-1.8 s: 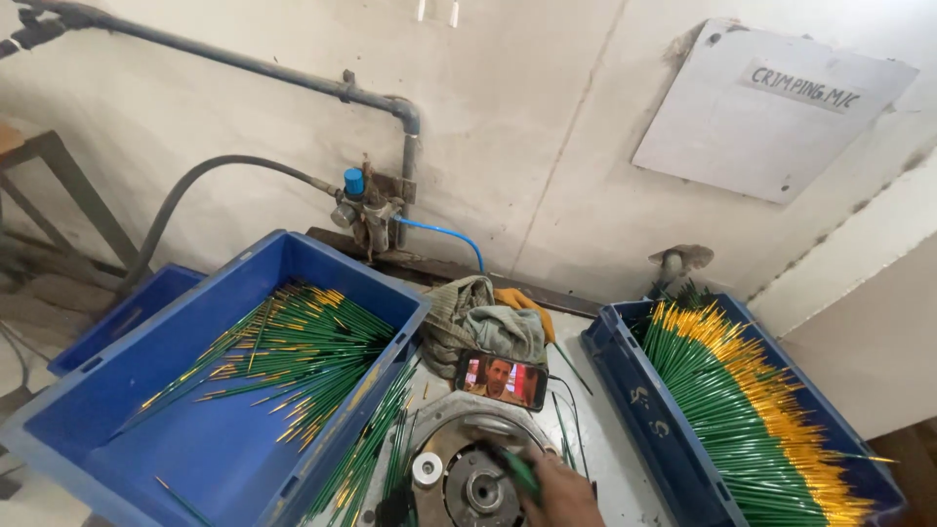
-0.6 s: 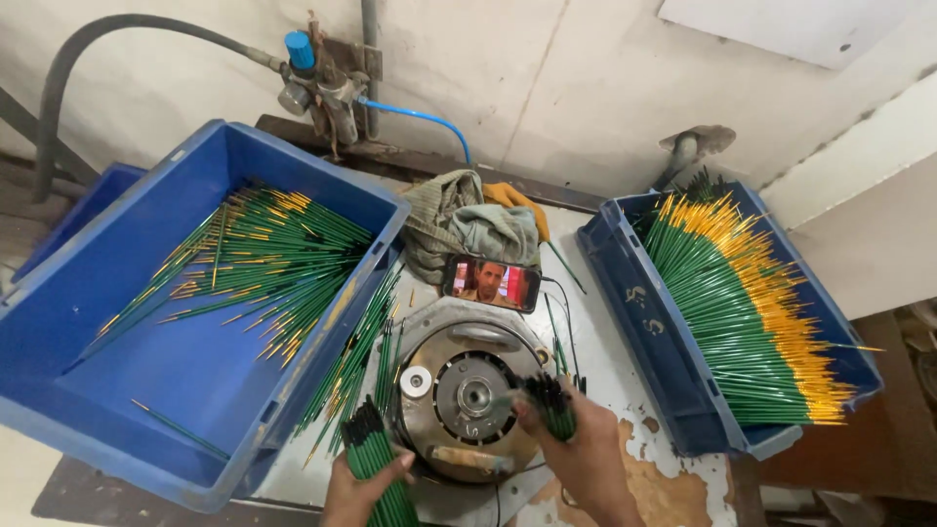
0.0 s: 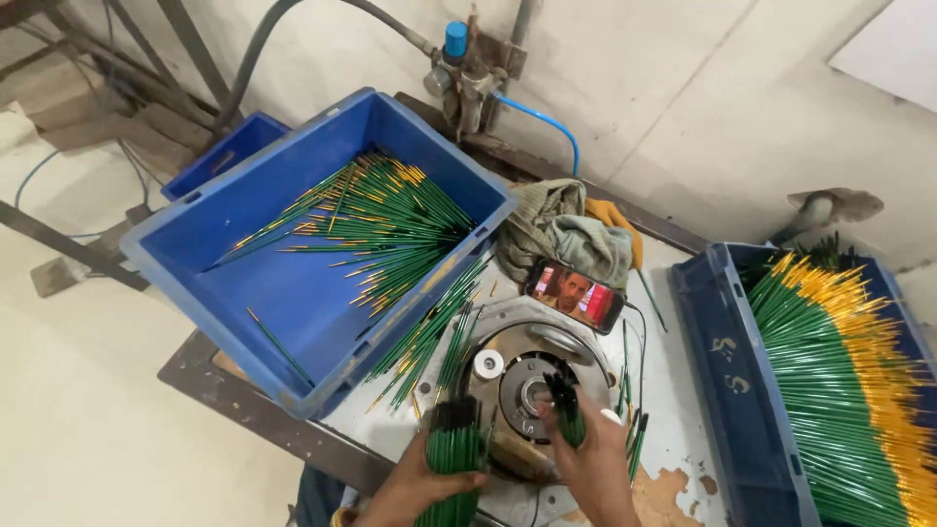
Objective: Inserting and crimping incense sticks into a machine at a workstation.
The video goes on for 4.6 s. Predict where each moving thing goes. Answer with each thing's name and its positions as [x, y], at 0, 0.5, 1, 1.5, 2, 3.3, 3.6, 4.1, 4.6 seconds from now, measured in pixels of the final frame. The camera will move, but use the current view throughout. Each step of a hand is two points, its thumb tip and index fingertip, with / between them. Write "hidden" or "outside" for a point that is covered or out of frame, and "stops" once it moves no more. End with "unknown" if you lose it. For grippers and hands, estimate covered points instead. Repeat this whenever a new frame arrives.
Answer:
large bundle of green sticks: [452, 465] [443, 471] [452, 462] [428, 465] [439, 448] [432, 468] [455, 462] [456, 457] [438, 471]
small bundle of green sticks: [568, 414] [557, 410] [512, 453] [545, 405] [585, 429] [549, 406] [509, 466] [602, 456] [551, 414]
left hand: [478, 472]/[466, 431] [464, 460]/[456, 443] [474, 480]/[475, 446] [447, 466]/[441, 450] [468, 466]/[463, 435] [454, 475]/[448, 460] [480, 485]/[477, 449] [483, 473]/[478, 456] [466, 465]/[460, 456]
right hand: [543, 410]/[550, 391] [564, 429]/[572, 391] [512, 462]/[528, 447] [554, 421]/[560, 392] [544, 440]/[556, 425] [557, 423]/[556, 393] [526, 477]/[520, 432] [566, 467]/[578, 441] [559, 429]/[563, 392]

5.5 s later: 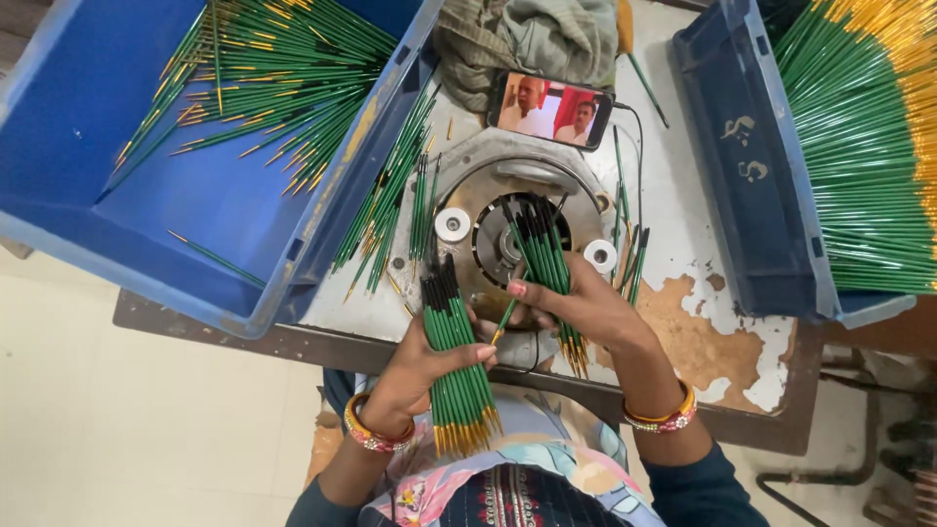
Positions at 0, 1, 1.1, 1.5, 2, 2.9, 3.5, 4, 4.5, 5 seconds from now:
large bundle of green sticks: [455, 359] [391, 338] [367, 314] [396, 324] [435, 341] [427, 315] [416, 332] [439, 331] [418, 306] [437, 293]
small bundle of green sticks: [548, 274] [603, 302] [672, 286] [856, 186] hidden hidden hidden hidden hidden hidden
small bundle of green sticks: hidden hidden hidden hidden hidden [643, 216] [543, 198] [501, 282] [543, 197] [466, 274]
left hand: [484, 351]/[470, 318] [412, 334]/[405, 310] [376, 296]/[387, 291] [413, 322]/[406, 302] [451, 318]/[451, 298] [450, 296]/[454, 287] [435, 313]/[436, 298] [469, 331]/[476, 297] [435, 294]/[428, 279] [460, 321]/[453, 286]
right hand: [514, 291]/[519, 291] [586, 327]/[592, 310] [647, 308]/[657, 287] [790, 213]/[837, 157] [827, 217]/[809, 179] [686, 197]/[672, 202] [526, 202]/[518, 200] [496, 294]/[504, 290] [533, 208]/[543, 201] [463, 289]/[476, 278]

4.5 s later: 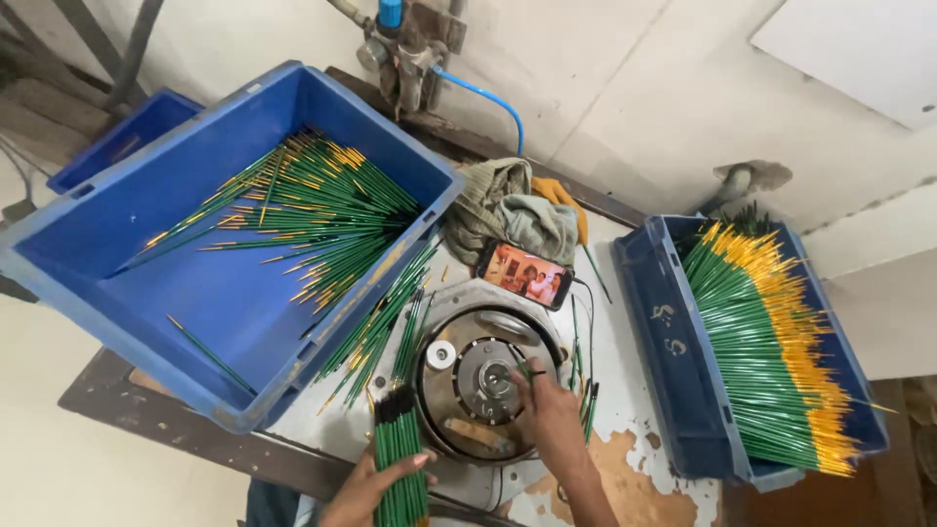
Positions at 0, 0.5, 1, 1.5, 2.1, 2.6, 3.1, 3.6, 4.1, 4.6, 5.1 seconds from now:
large bundle of green sticks: [398, 461] [421, 449] [403, 454] [398, 443] [391, 458] [406, 457] [386, 473] [386, 473] [392, 474] [384, 484] [394, 471]
small bundle of green sticks: [526, 370] [458, 434] [511, 374] [519, 396] [500, 375] [574, 414] [515, 383] [501, 384] [470, 428] [498, 384] [473, 441]
left hand: [419, 451]/[409, 433] [441, 482]/[436, 444] [427, 452]/[421, 443] [427, 473]/[415, 434] [410, 451]/[403, 441] [436, 454]/[431, 426] [407, 467]/[400, 451] [409, 465]/[403, 450] [424, 488]/[423, 456] [397, 456]/[393, 444] [420, 486]/[418, 460]
right hand: [517, 379]/[524, 373] [455, 449]/[467, 439] [508, 385]/[518, 380] [502, 394]/[496, 394] [509, 389]/[509, 366] [549, 412]/[541, 399] [509, 391]/[506, 378] [523, 406]/[520, 378] [469, 449]/[470, 410] [512, 403]/[513, 379] [476, 460]/[487, 447]

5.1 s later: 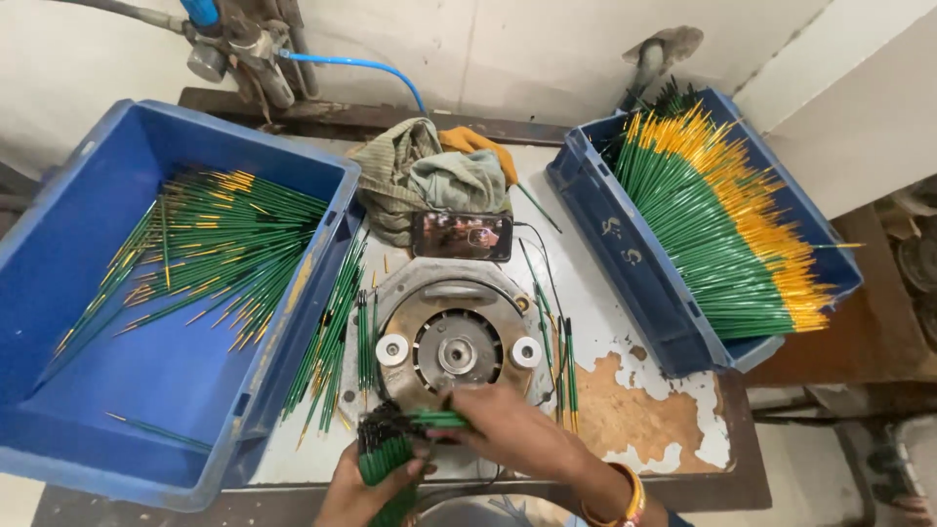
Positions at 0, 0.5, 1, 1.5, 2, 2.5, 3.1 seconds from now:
large bundle of green sticks: [387, 463] [377, 460] [384, 443] [382, 445] [391, 439] [386, 447] [375, 439]
small bundle of green sticks: [436, 419] [458, 358] [496, 365] [466, 350] [463, 353] [432, 430] [456, 366]
left hand: [415, 468]/[410, 444] [396, 455]/[399, 442] [401, 433]/[399, 422] [411, 447]/[404, 430] [409, 433]/[406, 427] [425, 450]/[414, 421] [409, 440]/[396, 428]
right hand: [443, 437]/[452, 420] [471, 365]/[461, 344] [499, 375]/[492, 353] [452, 361]/[456, 350] [485, 374]/[476, 337] [439, 449]/[436, 425] [482, 370]/[471, 348]

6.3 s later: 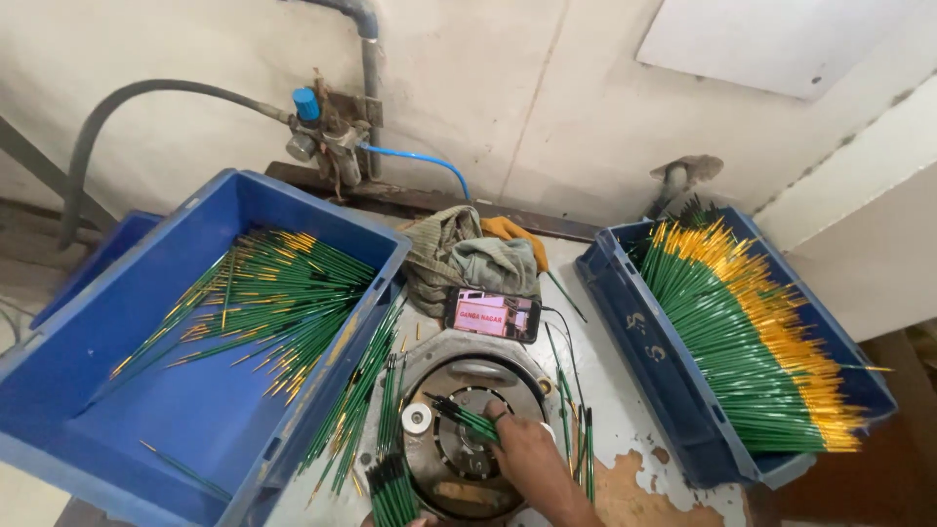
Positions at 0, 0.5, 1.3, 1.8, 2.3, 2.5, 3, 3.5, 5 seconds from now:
large bundle of green sticks: hidden [405, 504] outside outside outside outside outside outside [387, 513]
small bundle of green sticks: [477, 425] [477, 492] [574, 432] [494, 438] [478, 511] [487, 428] [477, 466] [483, 434] [523, 435]
right hand: [492, 448]/[489, 410] [482, 501]/[480, 469] [545, 436]/[556, 424] [505, 456]/[499, 417] [479, 516]/[477, 492] [502, 449]/[499, 417] [460, 479]/[457, 459] [491, 453]/[488, 422] [493, 461]/[493, 430]

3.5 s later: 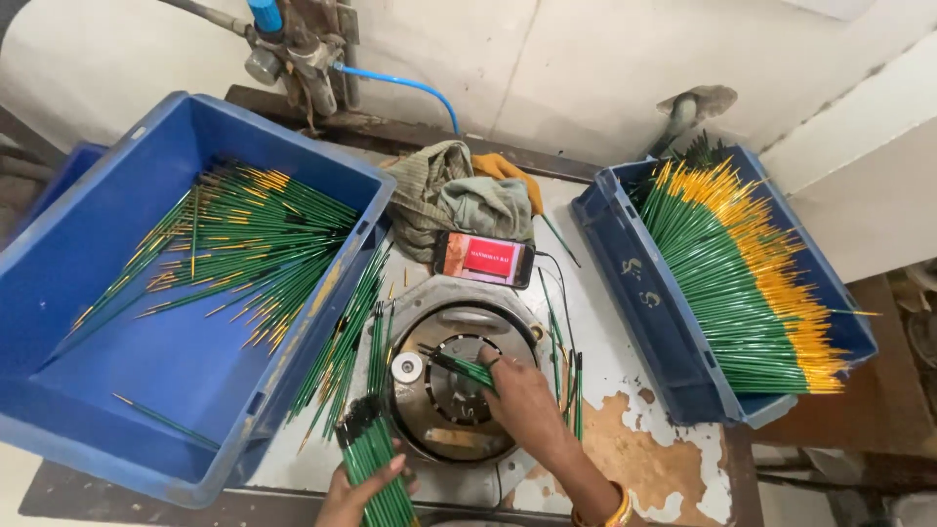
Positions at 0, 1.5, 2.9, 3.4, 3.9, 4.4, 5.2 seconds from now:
large bundle of green sticks: [376, 471] [382, 445] [377, 445] [370, 443] [383, 440] [387, 435] [383, 432]
small bundle of green sticks: [477, 373] [518, 376] [467, 379] [480, 394] [463, 380] [457, 381] [510, 400]
left hand: [397, 461]/[393, 450] [403, 443]/[397, 426] [404, 446]/[396, 437] [402, 455]/[395, 433] [405, 440]/[400, 429] [413, 442]/[407, 427] [407, 434]/[396, 425]
right hand: [485, 391]/[482, 361] [487, 400]/[488, 371] [491, 398]/[488, 362] [455, 415]/[460, 389] [478, 395]/[478, 367] [475, 387]/[471, 366] [466, 417]/[487, 402]

